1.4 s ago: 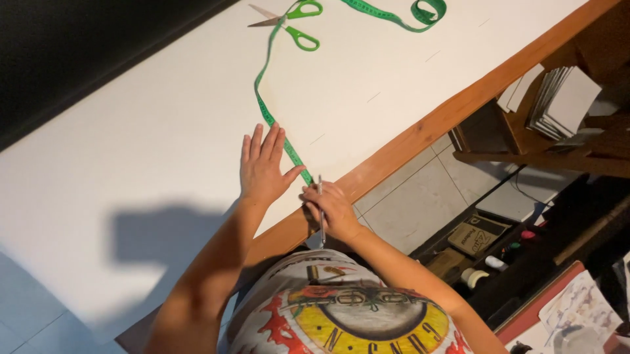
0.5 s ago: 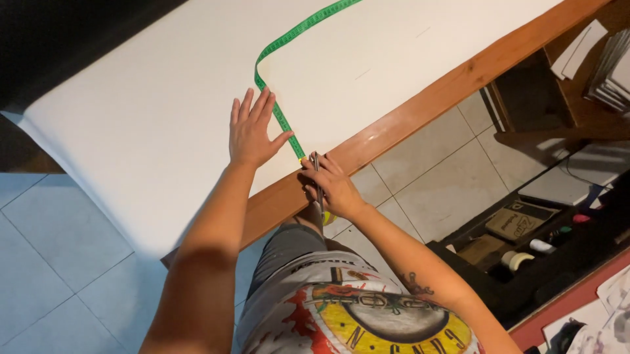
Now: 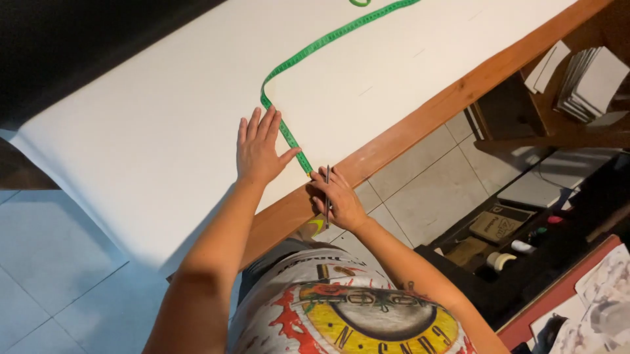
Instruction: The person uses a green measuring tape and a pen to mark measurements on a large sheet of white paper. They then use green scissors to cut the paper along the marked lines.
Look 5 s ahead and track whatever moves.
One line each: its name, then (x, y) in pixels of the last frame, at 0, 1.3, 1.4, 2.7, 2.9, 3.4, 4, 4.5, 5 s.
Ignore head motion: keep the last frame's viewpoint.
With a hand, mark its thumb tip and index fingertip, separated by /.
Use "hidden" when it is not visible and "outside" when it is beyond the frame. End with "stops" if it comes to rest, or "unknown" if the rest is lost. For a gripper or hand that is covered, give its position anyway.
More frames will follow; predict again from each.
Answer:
green measuring tape: (315, 46) (313, 46) (312, 48) (310, 47) (314, 47) (287, 74) (273, 80) (263, 84) (268, 82)
pen: (327, 196) (329, 157) (320, 153) (330, 145) (318, 176) (277, 220) (274, 231) (270, 233) (262, 195)
left hand: (302, 149)/(278, 113) (300, 151)/(277, 113) (297, 153)/(277, 114) (301, 151)/(278, 113) (301, 152)/(277, 114) (250, 182)/(224, 143) (245, 187)/(219, 149) stops
right hand: (313, 198)/(310, 182) (315, 150)/(315, 139) (303, 144)/(305, 140) (316, 133)/(313, 132) (302, 165)/(300, 162) (260, 217)/(252, 210) (261, 230)/(254, 221) (259, 229)/(254, 221) (252, 187)/(250, 177)

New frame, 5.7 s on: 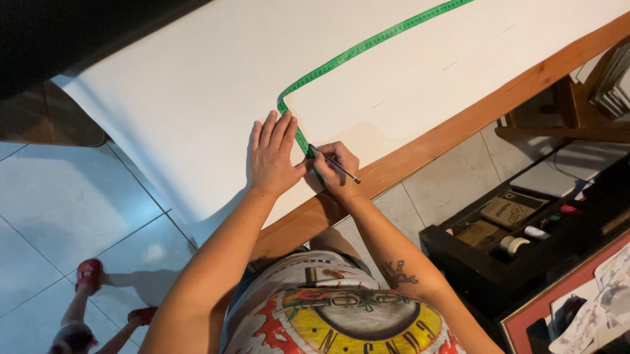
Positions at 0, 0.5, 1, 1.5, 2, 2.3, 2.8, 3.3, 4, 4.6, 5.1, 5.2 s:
green measuring tape: (362, 46) (363, 47) (367, 43) (381, 34) (371, 45) (339, 62) (343, 64) (350, 41) (361, 54) (357, 46) stops
pen: (336, 165) (335, 164) (357, 156) (372, 147) (453, 142) (454, 137) (459, 103) (510, 44) (361, 176) (358, 129) stops
large white paper sheet: (335, 87) (335, 87) (335, 87) (335, 87) (335, 87) (334, 70) (368, 63) (375, 36) (383, 60) (385, 58) (377, 58) (377, 58)
left hand: (314, 159)/(295, 118) (307, 159)/(295, 118) (320, 160)/(297, 118) (326, 156)/(304, 114) (302, 170)/(286, 130) (268, 185)/(242, 145) (281, 179)/(257, 141) (326, 150)/(297, 113) (326, 144)/(295, 110) (326, 146)/(293, 114) stops
right hand: (317, 153)/(318, 150) (319, 150)/(321, 148) (349, 142)/(346, 132) (358, 143)/(366, 124) (446, 138)/(440, 132) (448, 134)/(442, 127) (436, 101)/(439, 116) (480, 40)/(487, 42) (356, 169)/(347, 155) (338, 159)/(347, 115) (337, 166)/(349, 116) (337, 166)/(349, 116)

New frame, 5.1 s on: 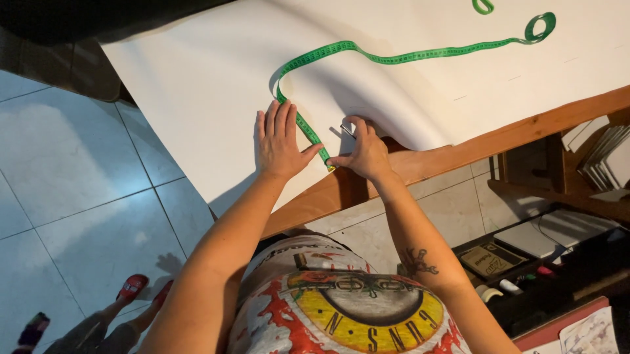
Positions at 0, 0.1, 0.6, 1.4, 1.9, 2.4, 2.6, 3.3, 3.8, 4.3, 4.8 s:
green measuring tape: (369, 55) (370, 55) (368, 53) (367, 54) (364, 56) (364, 56) (365, 57) (363, 55) (322, 53) stops
pen: (350, 134) (351, 133) (350, 132) (349, 131) (352, 143) (336, 144) (335, 144) (342, 143) (330, 152) stops
left hand: (324, 144)/(295, 106) (325, 145)/(294, 106) (324, 147)/(291, 105) (324, 147)/(289, 104) (316, 151)/(288, 103) (317, 151)/(287, 104) (318, 151)/(287, 104) (319, 150)/(287, 104) (270, 186)/(235, 141) (266, 185)/(230, 142) (266, 185)/(229, 141)
right hand: (327, 162)/(349, 119) (328, 162)/(349, 118) (328, 165)/(348, 118) (326, 163)/(348, 118) (349, 129)/(332, 134) (323, 137)/(327, 135) (322, 136)/(326, 137) (336, 128)/(334, 121) (314, 150)/(321, 139) (315, 153)/(323, 143) (316, 154)/(324, 144)

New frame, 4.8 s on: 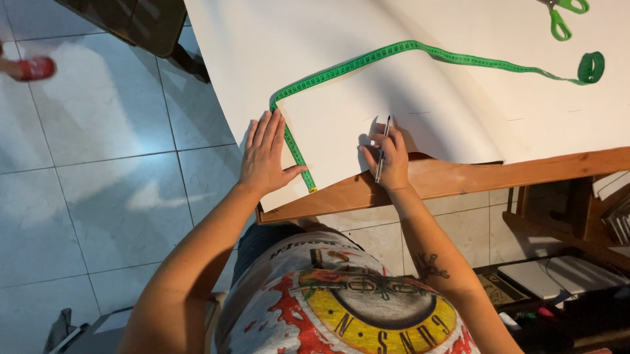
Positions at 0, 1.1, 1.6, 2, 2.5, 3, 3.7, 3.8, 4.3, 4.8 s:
green measuring tape: (388, 50) (389, 55) (388, 54) (386, 54) (425, 63) (413, 67) stops
pen: (382, 149) (322, 174) (330, 168) (345, 187) (462, 147) (437, 20) stops
green-handled scissors: (556, 9) (556, 9) (556, 9) (556, 9) (556, 9) (556, 9) (543, 7) (542, 8) (557, 75) (347, 271)
left hand: (309, 168)/(285, 117) (291, 168)/(285, 118) (298, 168)/(285, 118) (296, 159)/(288, 134) (304, 28)/(307, 24) (390, 151)/(408, 122) (376, 163)/(398, 141) (375, 164)/(397, 141) (375, 165)/(398, 144) (312, 194)/(340, 178)
right hand: (362, 147)/(372, 139) (304, 159)/(309, 158) (316, 154)/(319, 153) (323, 175)/(325, 172) (461, 127)/(436, 145) (447, 89)/(459, 79) (553, 35)/(560, 9) (550, 33)/(559, 17) (521, 96)/(523, 100) (344, 261)/(318, 254)

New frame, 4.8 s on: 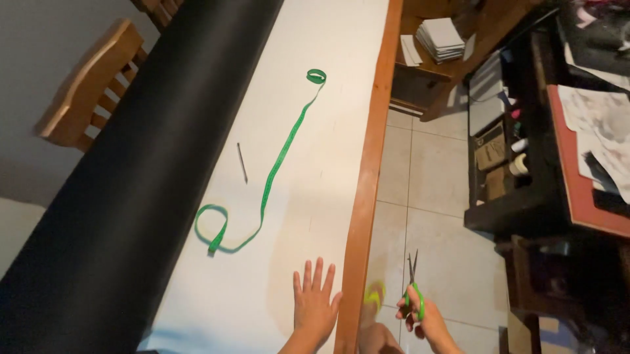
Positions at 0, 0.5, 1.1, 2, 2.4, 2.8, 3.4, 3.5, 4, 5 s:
green-handled scissors: (413, 288) outside outside outside outside outside outside outside outside outside
large white paper sheet: (295, 167) (295, 163) (299, 159) (293, 190) (289, 194) (288, 196) (288, 196) (288, 195) (286, 195) (284, 189)
left hand: (340, 292)/(332, 265) outside/(298, 348) (261, 353)/(260, 353) (262, 353)/outside outside stops
right hand: (408, 285)/(397, 306) outside outside outside outside outside outside outside outside outside

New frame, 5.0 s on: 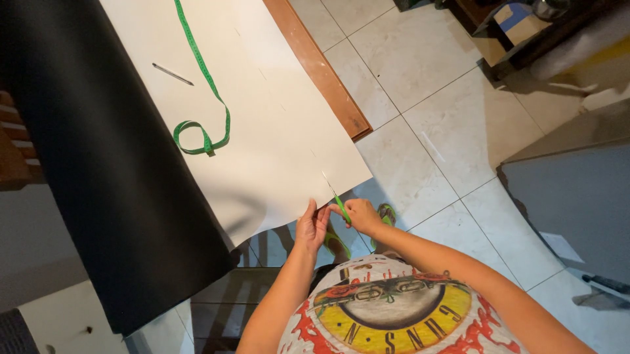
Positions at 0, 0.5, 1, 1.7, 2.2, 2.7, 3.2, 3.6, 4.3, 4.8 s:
green-handled scissors: (338, 200) (335, 194) (332, 189) (332, 188) (327, 181) (327, 179) (326, 177) (324, 174) (320, 168) (321, 165)
large white paper sheet: (236, 103) (235, 101) (234, 101) (235, 101) (236, 101) (236, 99) (236, 101) (234, 97) (233, 94) (234, 86)
left hand: (314, 198)/(316, 200) (314, 199)/(317, 203) (315, 199)/(318, 204) (317, 202)/(320, 208) (317, 202)/(320, 206) (317, 202)/(320, 205) (318, 202)/(320, 206) (318, 201)/(320, 207) (319, 203)/(326, 208) (295, 150)/(280, 137)
right hand: (339, 208)/(346, 222) (334, 202)/(343, 217) (323, 197)/(342, 212) (322, 195)/(340, 210) (316, 189)/(335, 203) (315, 186)/(336, 200) (316, 184)/(336, 198) (316, 179)/(333, 192) (312, 172)/(330, 187) (313, 173)/(331, 188)

